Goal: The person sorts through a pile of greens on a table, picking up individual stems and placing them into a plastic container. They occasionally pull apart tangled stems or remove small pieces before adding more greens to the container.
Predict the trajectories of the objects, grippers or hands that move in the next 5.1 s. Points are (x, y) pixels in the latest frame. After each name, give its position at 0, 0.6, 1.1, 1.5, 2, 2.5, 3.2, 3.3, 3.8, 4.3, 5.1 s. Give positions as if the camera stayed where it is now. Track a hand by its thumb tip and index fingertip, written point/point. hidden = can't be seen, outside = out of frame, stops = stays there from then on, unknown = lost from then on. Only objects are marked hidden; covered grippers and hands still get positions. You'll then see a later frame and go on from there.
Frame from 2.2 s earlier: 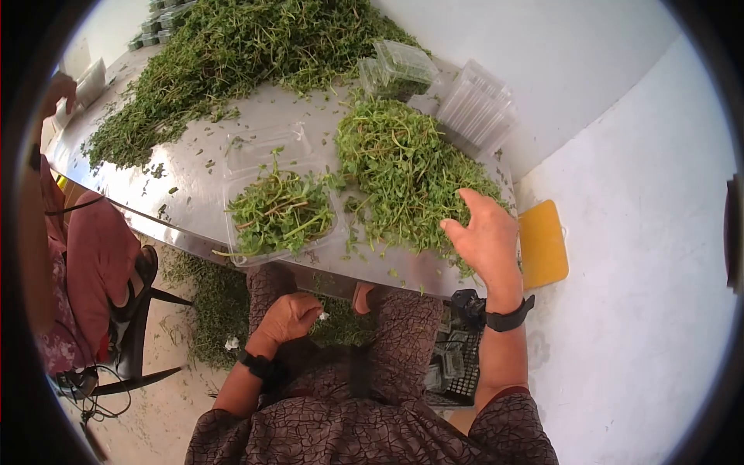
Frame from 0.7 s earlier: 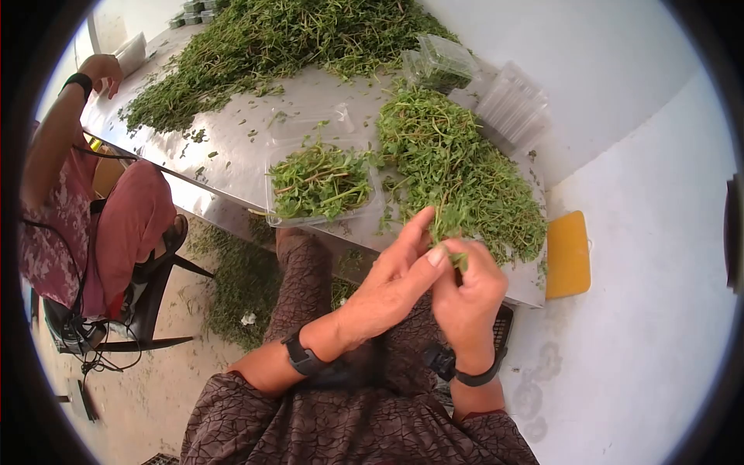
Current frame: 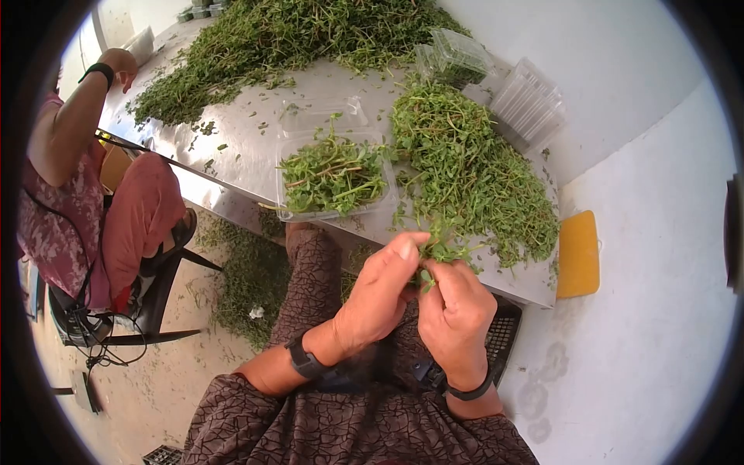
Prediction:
small bunch of green stems: (435, 253) (401, 235) (404, 254) (406, 263) (410, 269) (402, 282) (402, 279) (403, 278) (407, 286) (401, 264) (386, 264)
left hand: (412, 246)/(430, 233) (390, 233)/(404, 234) (384, 249)/(401, 250) (383, 252)/(399, 256) (394, 267)/(403, 269) (391, 277)/(400, 276) (391, 274)/(402, 273) (391, 273)/(401, 272) (397, 281)/(405, 293) (386, 261)/(398, 272) (373, 247)/(391, 261)
right hand: (427, 277)/(426, 261) (428, 281)/(445, 251) (447, 273)/(451, 261) (467, 282)/(473, 275) (428, 293)/(433, 274) (407, 307)/(405, 293) (409, 303)/(410, 293) (407, 304)/(408, 290) (419, 302)/(415, 288) (455, 284)/(451, 278) (391, 315)/(385, 300)

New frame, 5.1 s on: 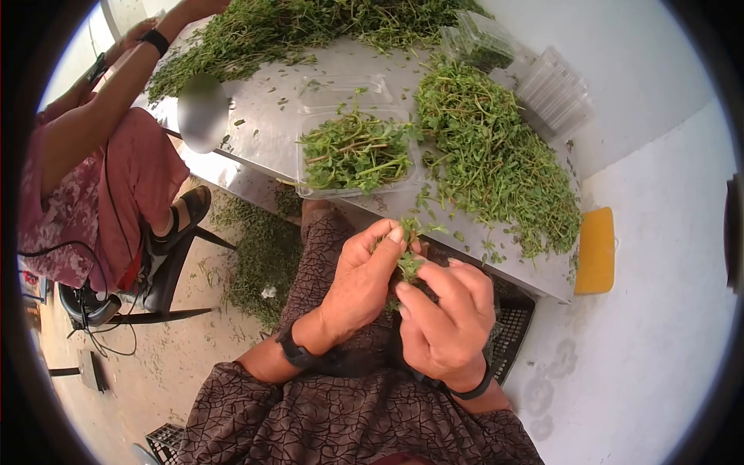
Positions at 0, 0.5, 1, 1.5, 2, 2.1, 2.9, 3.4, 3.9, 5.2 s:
small bunch of green stems: (409, 246) (424, 269) (415, 271) (363, 190) (393, 150) (404, 162) (390, 198) (397, 199) (351, 142) hidden
left hand: (396, 228)/(414, 244) (420, 257)/(418, 276) (406, 264)/(405, 280) (348, 183)/(349, 194) (374, 145)/(371, 155) (389, 158)/(385, 167) (375, 206)/(369, 201) (383, 206)/(378, 201) (327, 133)/(330, 143) (368, 181)/(392, 113)
right hand: (411, 300)/(406, 284) (435, 273)/(442, 254) (437, 263)/(443, 254) (460, 227)/(463, 218) (471, 221)/(474, 208) (475, 214)/(481, 195) (414, 213)/(411, 194) (416, 212)/(415, 200) (410, 143)/(412, 137) (430, 170)/(431, 156)

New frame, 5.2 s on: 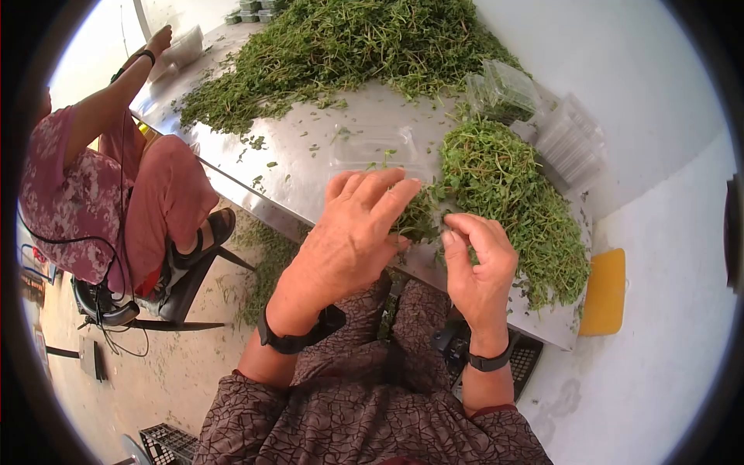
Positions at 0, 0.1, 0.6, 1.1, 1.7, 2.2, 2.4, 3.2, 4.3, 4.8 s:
left hand: (391, 239)/(417, 182) (384, 241)/(406, 187) (376, 242)/(389, 216) (347, 276)/(364, 231) (371, 259)/(376, 247) (355, 237)/(370, 223) (351, 234)/(376, 209) (317, 250)/(314, 209) (334, 228)/(348, 221) (332, 243)/(350, 230)
right hand: (448, 233)/(450, 221) (445, 238)/(449, 221) (421, 244)/(419, 227) (408, 248)/(414, 233) (405, 252)/(414, 232) (406, 254)/(414, 234) (405, 255)/(414, 236) (401, 264)/(415, 231) (419, 234)/(413, 223) (430, 248)/(414, 235)

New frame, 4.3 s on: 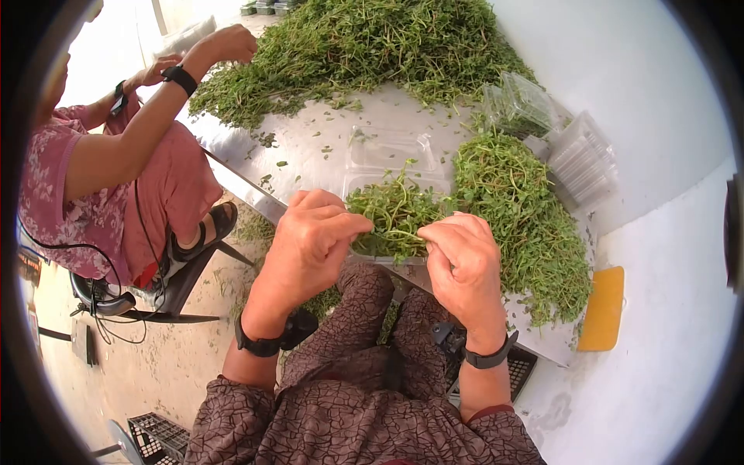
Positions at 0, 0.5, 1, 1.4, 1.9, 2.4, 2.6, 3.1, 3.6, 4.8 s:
left hand: (346, 236)/(361, 230) (343, 252)/(363, 240) (333, 252)/(350, 221) (340, 257)/(353, 224) (355, 278)/(367, 261) (386, 282)/(385, 251) (389, 279)/(385, 249) (389, 279)/(383, 253) (390, 266)/(383, 235) (388, 261)/(381, 239)
right hand: (432, 247)/(427, 237) (442, 262)/(428, 249) (469, 268)/(463, 243) (454, 279)/(451, 253) (460, 255)/(466, 219) (417, 244)/(427, 218) (418, 244)/(427, 219) (398, 256)/(402, 219) (411, 238)/(417, 213) (402, 241)/(407, 216)

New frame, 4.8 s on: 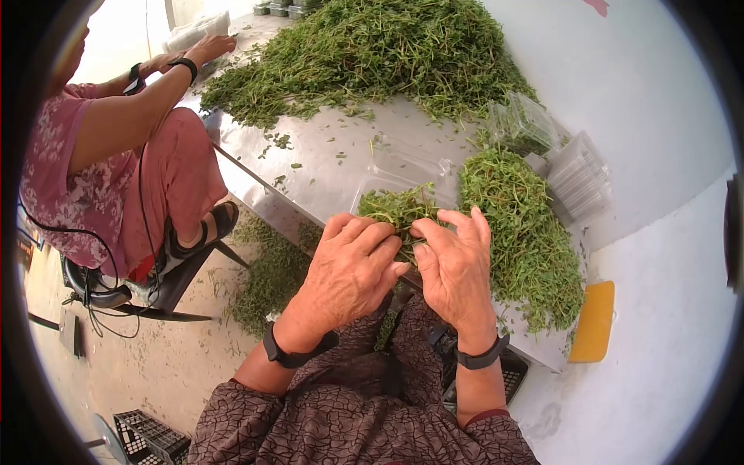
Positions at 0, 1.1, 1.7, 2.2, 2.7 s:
left hand: (400, 265)/(395, 243) (386, 232)/(393, 210) (377, 272)/(384, 242) (384, 267)/(385, 236) (323, 251)/(327, 222)
right hand: (416, 246)/(420, 223) (451, 251)/(453, 220) (448, 277)/(453, 247) (434, 277)/(439, 252) (508, 302)/(515, 282)

